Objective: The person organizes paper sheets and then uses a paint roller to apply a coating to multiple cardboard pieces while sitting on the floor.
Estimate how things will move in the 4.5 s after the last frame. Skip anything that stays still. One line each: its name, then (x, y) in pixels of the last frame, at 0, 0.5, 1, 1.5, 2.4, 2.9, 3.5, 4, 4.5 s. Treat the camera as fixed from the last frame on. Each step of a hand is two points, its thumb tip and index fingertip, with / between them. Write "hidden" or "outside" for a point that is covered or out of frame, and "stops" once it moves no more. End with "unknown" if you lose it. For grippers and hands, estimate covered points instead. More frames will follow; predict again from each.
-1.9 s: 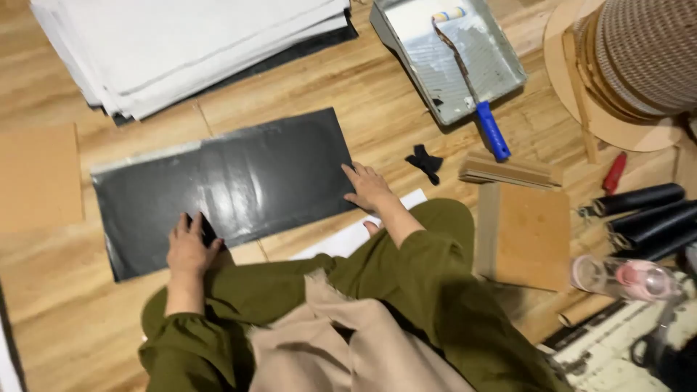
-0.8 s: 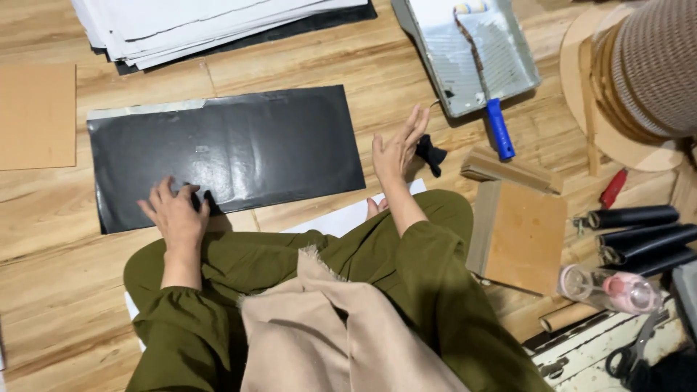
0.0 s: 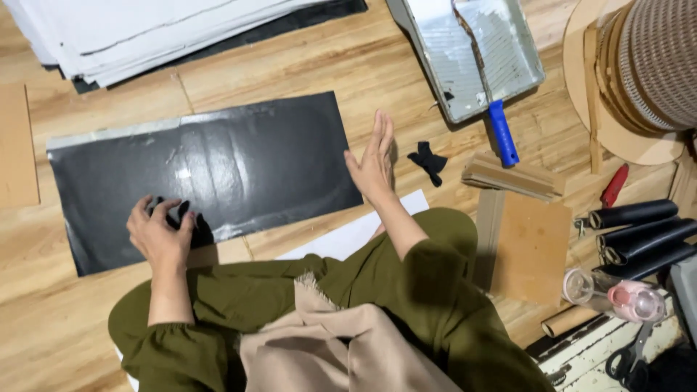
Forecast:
left hand: (192, 216)/(178, 204) (217, 220)/(177, 190) (229, 238)/(185, 184) (232, 239)/(189, 184) (222, 232)/(177, 189) (230, 229)/(189, 185) (230, 228)/(188, 186) (230, 229)/(188, 186) (246, 234)/(201, 185)
right hand: (347, 154)/(380, 111) (343, 168)/(359, 128) (337, 181)/(343, 154) (337, 182)/(342, 156) (457, 111)/(485, 99) (462, 123)/(519, 125) (452, 117)/(506, 116) (451, 117)/(505, 115) (440, 122)/(492, 117)

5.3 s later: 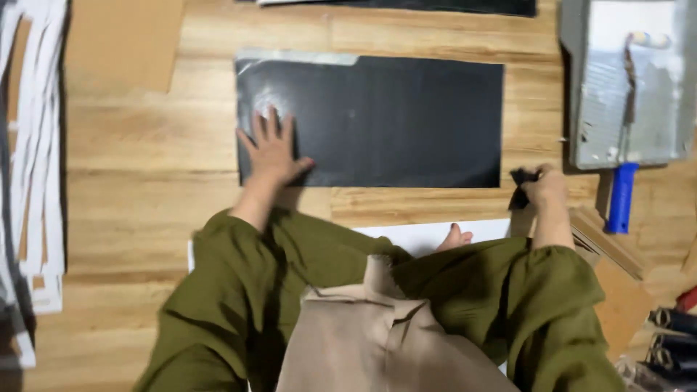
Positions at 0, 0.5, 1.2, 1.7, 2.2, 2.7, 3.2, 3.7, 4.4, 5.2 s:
small black cloth: (524, 181) (280, 170) (236, 97) (399, 98) (406, 132) (415, 134) stops
left hand: (338, 180)/(322, 128) (273, 181)/(261, 139) (268, 186)/(264, 149) stops
right hand: (496, 177)/(510, 160) (401, 146)/(400, 133) (239, 108)/(235, 104) (403, 107)/(400, 98) (399, 137)/(407, 124) (342, 137)/(346, 133) (342, 137)/(347, 136) (343, 139)/(348, 139) (350, 135)/(348, 133) (352, 139)/(355, 139)

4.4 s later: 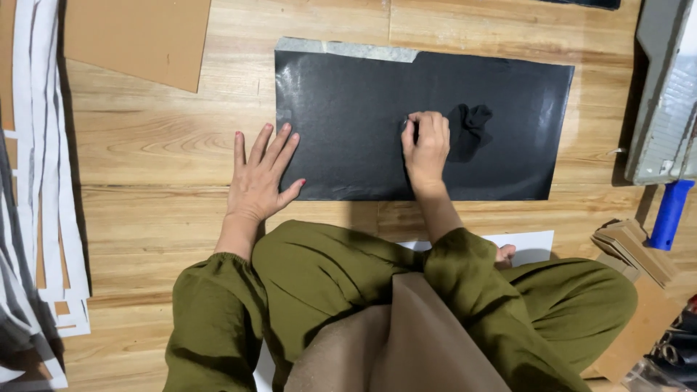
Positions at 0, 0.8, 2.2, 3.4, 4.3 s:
left hand: (304, 180)/(299, 135) (306, 182)/(301, 137) (315, 169)/(310, 124) (317, 155)/(316, 107) (462, 287)/(467, 261)
right hand: (411, 122)/(410, 122) (412, 128)/(415, 128) (423, 114)/(426, 116) (446, 102)/(442, 102) (488, 298)/(488, 287)

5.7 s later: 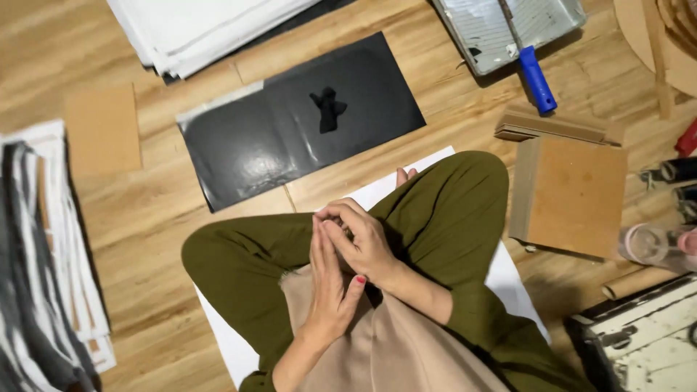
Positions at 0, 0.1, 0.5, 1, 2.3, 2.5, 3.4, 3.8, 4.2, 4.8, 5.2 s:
left hand: (361, 275)/(328, 226) (362, 276)/(331, 227) (200, 184)/(180, 183) (246, 181)/(193, 164) (248, 182)/(202, 167) (248, 182)/(202, 168) (247, 181)/(203, 168) (249, 181)/(203, 169) (246, 181)/(202, 168) (248, 185)/(203, 167) (252, 185)/(211, 166)
right hand: (327, 227)/(319, 215) (319, 226)/(308, 207) (292, 198)/(286, 198) (221, 162)/(218, 157) (219, 165)/(214, 161) (219, 164)/(216, 161) (222, 164)/(221, 163) (221, 165)/(215, 162) (220, 165)/(221, 166) (222, 181)/(224, 180) (220, 169)/(218, 168)

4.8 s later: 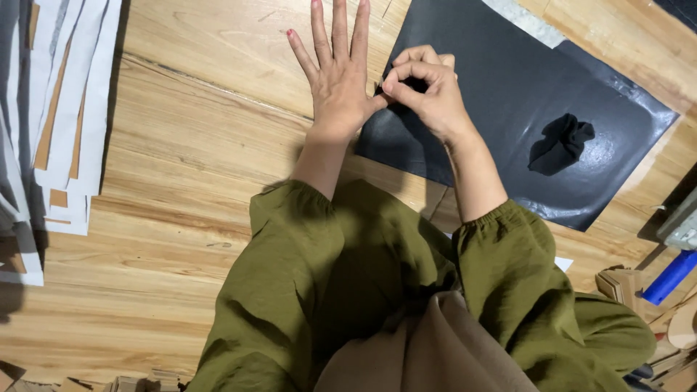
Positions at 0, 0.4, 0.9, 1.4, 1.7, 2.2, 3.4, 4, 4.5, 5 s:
small black cloth: (563, 143) (563, 143) (563, 143) (563, 143) (563, 143) (563, 143) (563, 143) (563, 143) (564, 91) (370, 95)
left hand: (389, 96)/(361, 3) (395, 102)/(367, 6) outside outside outside outside outside/(583, 373) (508, 315)/(501, 308) (344, 35)/(355, 14) (342, 71)/outside
right hand: (384, 88)/(386, 86) (437, 128)/(432, 114) outside outside outside outside outside (546, 325)/(545, 316) (569, 98)/(607, 77) (384, 125)/(372, 88)

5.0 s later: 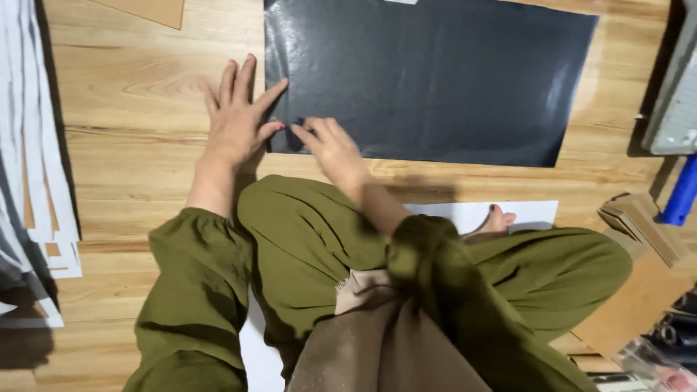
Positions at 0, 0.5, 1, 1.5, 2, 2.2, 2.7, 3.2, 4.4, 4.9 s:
black paper-covered cardboard panel: (423, 76) (423, 76) (423, 76) (423, 76) (423, 76) (423, 76) (423, 76) (460, 86) (209, 136) outside
small black cloth: (304, 131) hidden hidden hidden hidden hidden (632, 163) (632, 163) (632, 163) hidden
left hand: (285, 124)/(285, 78) (280, 127)/(281, 69) (285, 126)/(288, 70) (289, 130)/(294, 69) (291, 124)/(291, 64) (286, 121)/(283, 59) (288, 91)/(273, 87) (311, 124)/(297, 105) unknown
right hand: (318, 146)/(294, 126) (385, 114)/(372, 128) (565, 97)/(573, 83) (470, 3)/(461, 14) (370, 117)/(366, 111) (466, 112)/(462, 114) (561, 109)/(569, 111) (515, 147)/(510, 150) unknown

